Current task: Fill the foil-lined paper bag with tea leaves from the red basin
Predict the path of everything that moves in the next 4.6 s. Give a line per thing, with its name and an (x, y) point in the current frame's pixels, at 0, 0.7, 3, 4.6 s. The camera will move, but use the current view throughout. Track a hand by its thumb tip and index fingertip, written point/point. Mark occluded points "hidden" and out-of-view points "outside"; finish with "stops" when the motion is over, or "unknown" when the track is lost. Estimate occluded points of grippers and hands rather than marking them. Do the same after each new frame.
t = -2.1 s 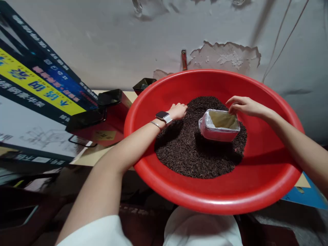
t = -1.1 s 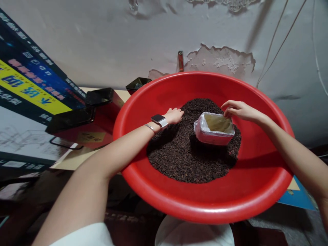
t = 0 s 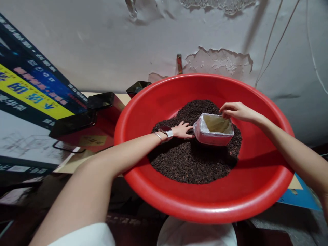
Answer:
left hand: (194, 138)/(193, 127) (191, 152)/(194, 136) (190, 117)/(191, 117) (190, 106)/(195, 105)
right hand: (225, 114)/(221, 114) (226, 114)/(221, 116) (191, 203)/(189, 199) (193, 120)/(193, 121)

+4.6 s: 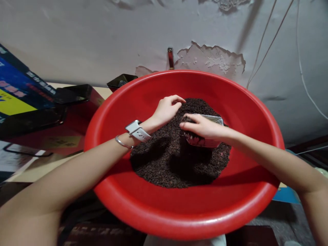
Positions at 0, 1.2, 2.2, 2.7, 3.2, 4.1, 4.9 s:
left hand: (180, 105)/(186, 104) (184, 110)/(189, 109) (196, 116)/(194, 115) (196, 115)/(194, 116) (197, 116)/(194, 117) (195, 117)/(194, 118) (193, 119)/(193, 117)
right hand: (183, 120)/(182, 121) (199, 106)/(201, 110) (194, 117)/(194, 116) stops

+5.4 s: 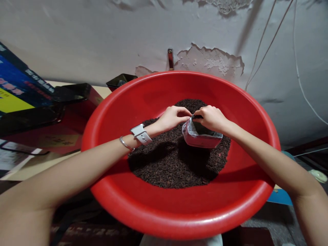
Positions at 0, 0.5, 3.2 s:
left hand: (191, 119)/(192, 118) (192, 117)/(191, 118) (175, 142)/(182, 135)
right hand: (195, 119)/(194, 117) (195, 117)/(196, 116) (202, 110)/(204, 110)

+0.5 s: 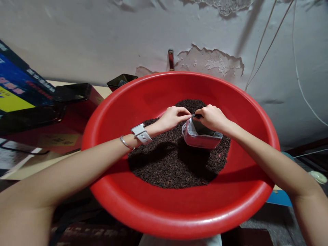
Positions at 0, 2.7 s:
left hand: (192, 117)/(191, 118) (174, 143)/(182, 135)
right hand: (195, 117)/(196, 117) (202, 111)/(204, 111)

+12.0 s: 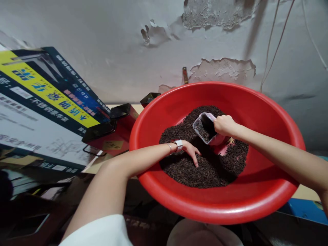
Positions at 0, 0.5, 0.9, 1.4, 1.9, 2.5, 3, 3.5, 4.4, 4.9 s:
right hand: (214, 125)/(215, 125) (214, 127)/(216, 128) (214, 128)/(216, 130) (212, 135)/(216, 132) (210, 141)/(215, 134) (210, 141)/(216, 132) (210, 139)/(216, 132) (211, 136)/(216, 132) (209, 139)/(214, 134) unknown

